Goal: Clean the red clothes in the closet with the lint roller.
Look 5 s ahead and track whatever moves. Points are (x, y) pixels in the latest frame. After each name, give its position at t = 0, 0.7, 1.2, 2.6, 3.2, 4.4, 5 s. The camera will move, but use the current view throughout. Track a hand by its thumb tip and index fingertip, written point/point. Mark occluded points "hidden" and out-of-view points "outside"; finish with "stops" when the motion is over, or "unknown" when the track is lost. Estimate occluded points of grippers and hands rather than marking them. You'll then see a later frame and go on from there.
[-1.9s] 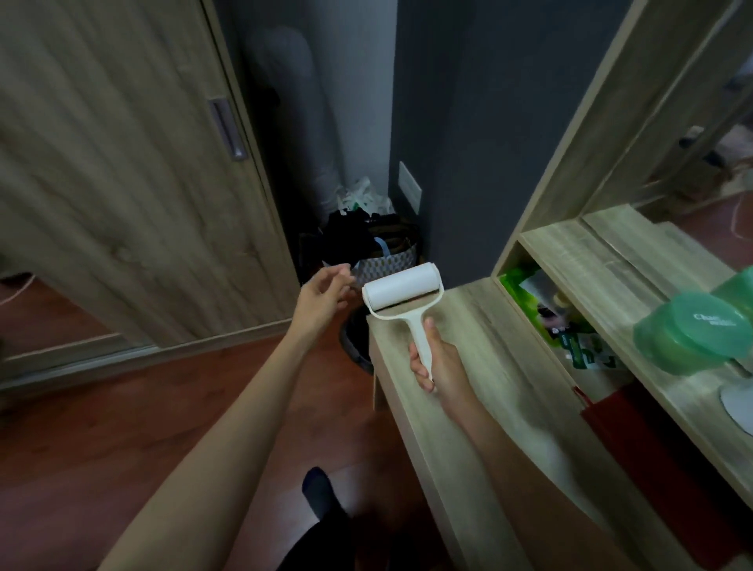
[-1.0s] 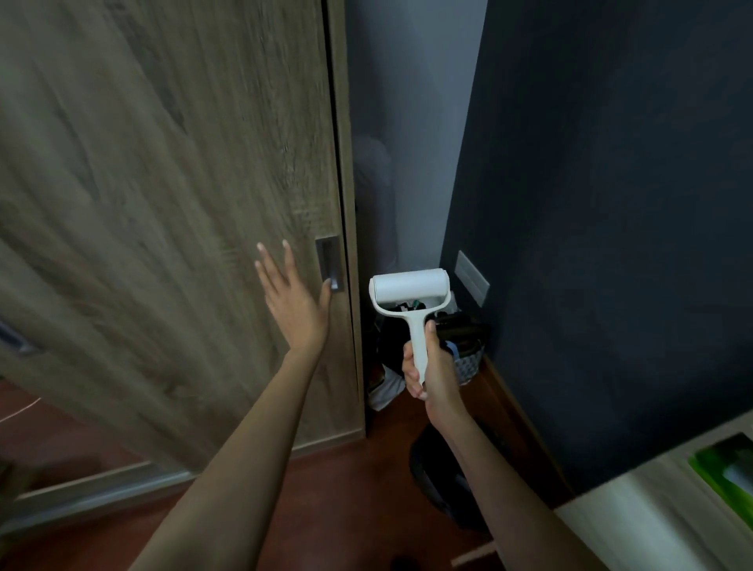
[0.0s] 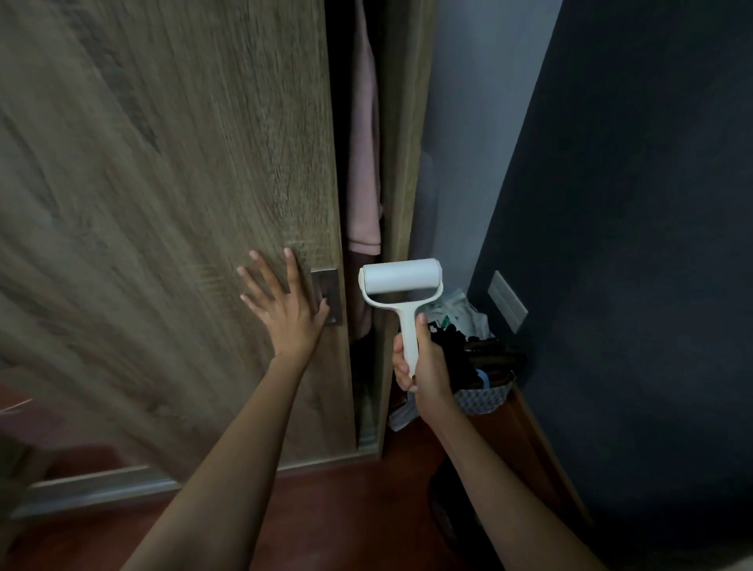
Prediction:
white lint roller: (405, 304) (209, 294) (101, 276) (94, 241) (28, 237) outside outside
wooden sliding closet door: (177, 241) outside outside outside stops
left hand: (328, 305)/(282, 251) (143, 321)/(69, 271) (52, 331)/outside (56, 253)/(32, 217) outside outside outside
right hand: (419, 314)/(395, 352) (224, 304)/(201, 344) (112, 283)/(103, 327) (108, 251)/(94, 295) (44, 247)/(35, 296) outside outside

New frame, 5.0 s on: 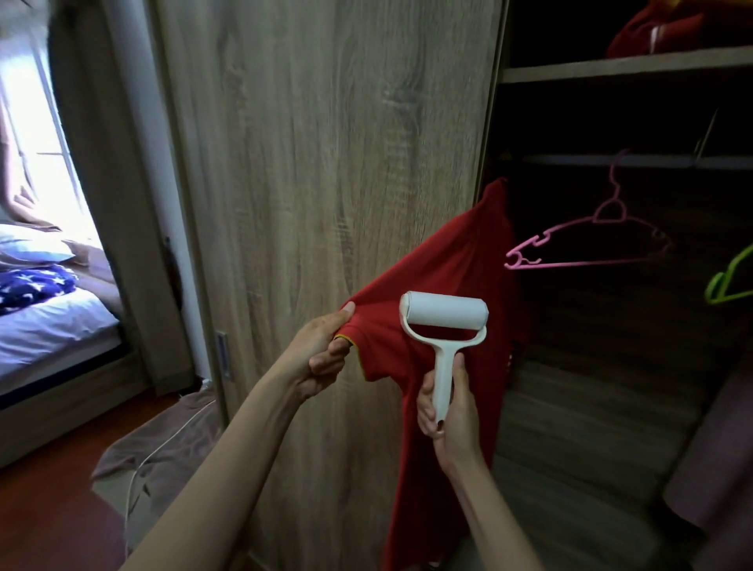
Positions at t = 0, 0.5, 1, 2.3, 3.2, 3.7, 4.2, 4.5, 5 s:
white lint roller: (445, 341) (438, 350) (445, 315) (442, 319) (434, 374) (433, 345) (439, 278) (448, 325) (500, 287)
red polo shirt: (447, 365) (445, 358) (438, 353) (439, 355) (442, 356) (442, 357) (443, 355) (445, 353) (454, 351)
left hand: (350, 302)/(339, 339) (344, 305)/(354, 333) (344, 328)/(361, 314) (348, 334)/(365, 321) (344, 337)/(363, 323) (344, 331)/(362, 317) (340, 326)/(359, 312) (337, 324)/(357, 311) (350, 322)/(362, 308)
right hand: (456, 356)/(423, 390) (449, 358)/(425, 399) (458, 323)/(432, 363) (442, 328)/(431, 364) (435, 377)/(433, 421) (434, 345)/(431, 392) (444, 280)/(441, 328) (448, 332)/(446, 375) (493, 291)/(489, 329)

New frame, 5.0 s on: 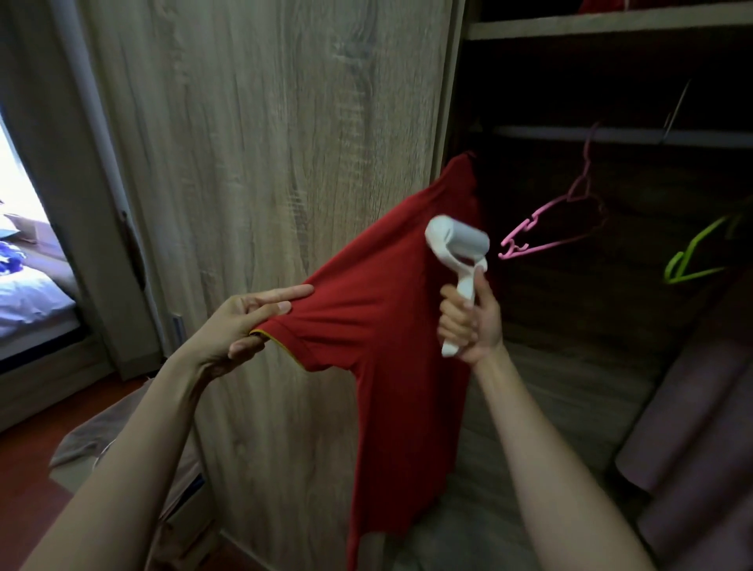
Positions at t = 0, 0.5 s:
white lint roller: (462, 266) (466, 244)
right hand: (455, 270)/(449, 310) (462, 250)/(456, 285)

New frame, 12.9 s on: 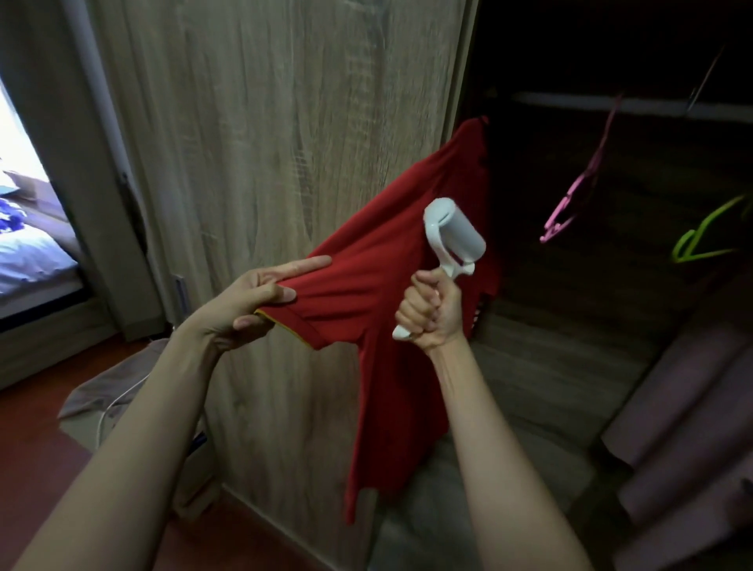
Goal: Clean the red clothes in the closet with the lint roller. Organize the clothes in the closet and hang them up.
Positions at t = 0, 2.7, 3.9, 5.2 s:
white lint roller: (447, 259) (446, 356) outside hidden
red polo shirt: (406, 300) (414, 292) (484, 321) (484, 321)
left hand: (299, 302)/(329, 263) (325, 319)/(341, 277) (532, 563)/(556, 554) unknown
right hand: (405, 276)/(431, 302) (416, 374)/(438, 391) outside unknown

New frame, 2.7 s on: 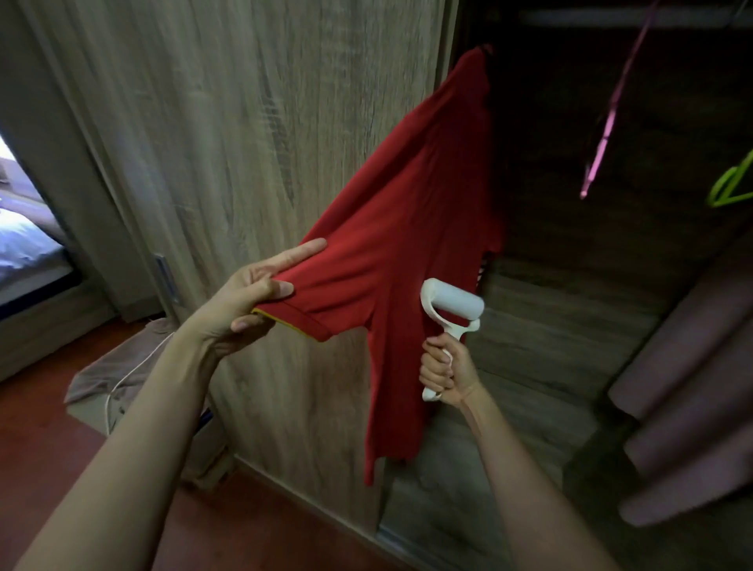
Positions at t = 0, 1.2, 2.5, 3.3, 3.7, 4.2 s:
white lint roller: (451, 326) outside hidden hidden hidden hidden
red polo shirt: (412, 259) (493, 286) stops
left hand: (311, 295)/(327, 245) (547, 533)/(572, 523) unknown
right hand: (419, 345)/(443, 362) outside unknown

